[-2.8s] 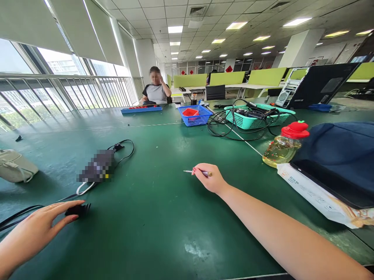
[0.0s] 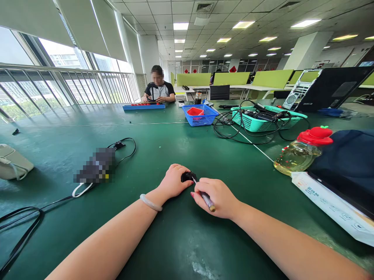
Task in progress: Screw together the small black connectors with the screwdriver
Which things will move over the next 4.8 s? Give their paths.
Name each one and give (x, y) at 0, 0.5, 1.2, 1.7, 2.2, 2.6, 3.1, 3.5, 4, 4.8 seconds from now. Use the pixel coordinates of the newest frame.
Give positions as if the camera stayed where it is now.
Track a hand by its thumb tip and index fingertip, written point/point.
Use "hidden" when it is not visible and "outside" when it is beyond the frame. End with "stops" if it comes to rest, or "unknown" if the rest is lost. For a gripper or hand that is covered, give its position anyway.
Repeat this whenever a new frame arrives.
clear-handled screwdriver: (203, 194) (210, 182) (211, 182) (204, 192) (202, 189) (199, 176) (204, 179) (207, 174) (210, 165) (212, 167)
left hand: (191, 182)/(191, 175) (192, 182)/(191, 175) (192, 182)/(191, 175) (188, 180)/(190, 174) (189, 179)/(190, 174) (192, 180)/(186, 173) (193, 185)/(194, 164) (192, 181)/(192, 167) (191, 180)/(190, 172) (193, 181)/(191, 174)
right hand: (195, 193)/(200, 199) (201, 175)/(211, 188) (201, 176)/(210, 188) (195, 186)/(200, 194) (195, 186)/(199, 192) (195, 185)/(192, 177) (201, 177)/(196, 181) (205, 171)/(200, 176) (208, 165)/(203, 163) (215, 162)/(216, 164)

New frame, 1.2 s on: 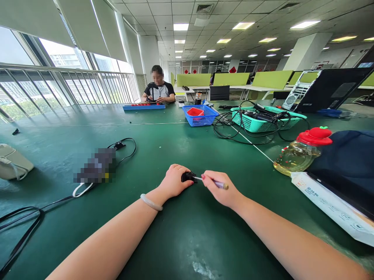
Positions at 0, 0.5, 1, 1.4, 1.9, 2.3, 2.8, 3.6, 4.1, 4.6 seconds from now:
clear-handled screwdriver: (211, 182) (204, 192) (203, 190) (199, 176) (205, 179) (208, 174) (210, 165) stops
left hand: (192, 182)/(192, 175) (189, 180)/(190, 174) (189, 179)/(190, 174) (192, 180)/(186, 174) (193, 185)/(194, 164) (193, 181)/(193, 167) (191, 180)/(191, 172) (193, 181)/(191, 174) (193, 182)/(190, 174) (194, 185)/(189, 177)
right hand: (202, 176)/(210, 188) (196, 186)/(200, 194) (195, 186)/(200, 192) (196, 185)/(192, 177) (202, 177)/(196, 181) (205, 171)/(201, 176) (208, 165)/(203, 163) (215, 162)/(216, 164) (213, 162)/(213, 166) (214, 160)/(211, 160)

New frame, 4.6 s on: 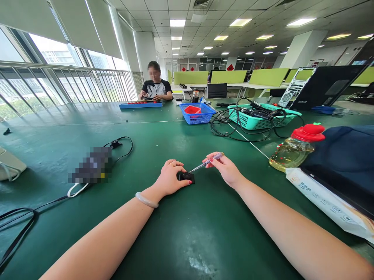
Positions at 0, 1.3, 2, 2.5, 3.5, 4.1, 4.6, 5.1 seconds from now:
right hand: (210, 157)/(208, 157) (211, 155)/(209, 150) (215, 152)/(214, 150) (220, 154)/(216, 148) (215, 152)/(214, 149) (217, 153)/(216, 149) (215, 152)/(213, 144) (211, 154)/(210, 148)

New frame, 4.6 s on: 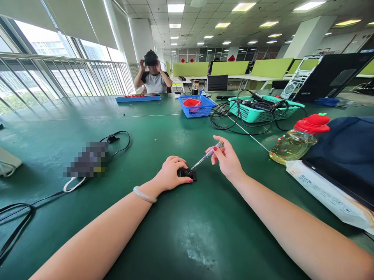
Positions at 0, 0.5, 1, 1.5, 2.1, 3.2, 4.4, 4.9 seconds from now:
clear-handled screwdriver: (207, 156) (205, 158) (205, 163) (205, 169) (207, 163) (206, 161) (210, 159) (209, 156)
small black connector insert with metal terminals: hidden hidden hidden (198, 191) (184, 209) stops
left hand: (192, 182)/(187, 172) (192, 182)/(187, 172) (193, 190)/(195, 178) (193, 189)/(195, 177) (190, 178)/(192, 167) (189, 181)/(195, 165) (188, 176)/(191, 162) (188, 177)/(191, 162)
right hand: (213, 145)/(212, 138) (210, 147)/(209, 142) (208, 149)/(207, 147) (204, 152)/(204, 151) (209, 151)/(210, 147) (205, 157)/(205, 147) (214, 148)/(215, 141) (214, 152)/(212, 143)

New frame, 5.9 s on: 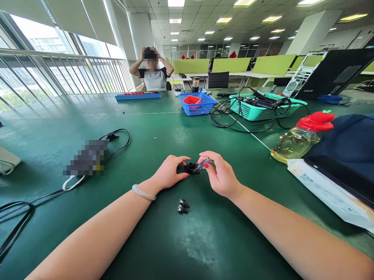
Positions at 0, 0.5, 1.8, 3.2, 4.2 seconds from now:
clear-handled screwdriver: (203, 164) (198, 170) (210, 156) (215, 153) (210, 158)
black connector housing: (191, 168) (188, 168) (192, 165) (193, 176) (162, 210)
left hand: (187, 175)/(190, 160) (188, 175)/(191, 160) (189, 171)/(190, 159) (193, 176)/(199, 170) (163, 215)/(168, 204)
right hand: (206, 164)/(200, 156) (202, 171)/(192, 165) (213, 152)/(214, 144) (224, 141)/(226, 141) (216, 145)/(217, 143)

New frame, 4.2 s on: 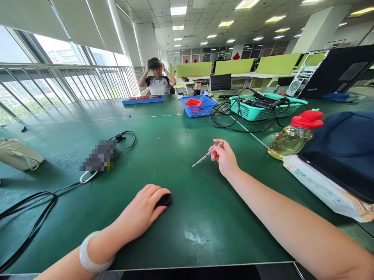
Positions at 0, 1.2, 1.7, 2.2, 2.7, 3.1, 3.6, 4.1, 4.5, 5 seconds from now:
black connector housing: (164, 200) (92, 187) (92, 187) (93, 186) (93, 188) (93, 188) (94, 188) (93, 188) (95, 191) (96, 191)
left hand: (165, 204)/(170, 195) (70, 193)/(71, 187) (85, 181)/(87, 177) (88, 180)/(92, 176) (92, 182)/(93, 177) (84, 182)/(87, 177) (89, 185)/(90, 184) (84, 188)/(95, 179) (88, 190)/(97, 182) (89, 191)/(101, 185)

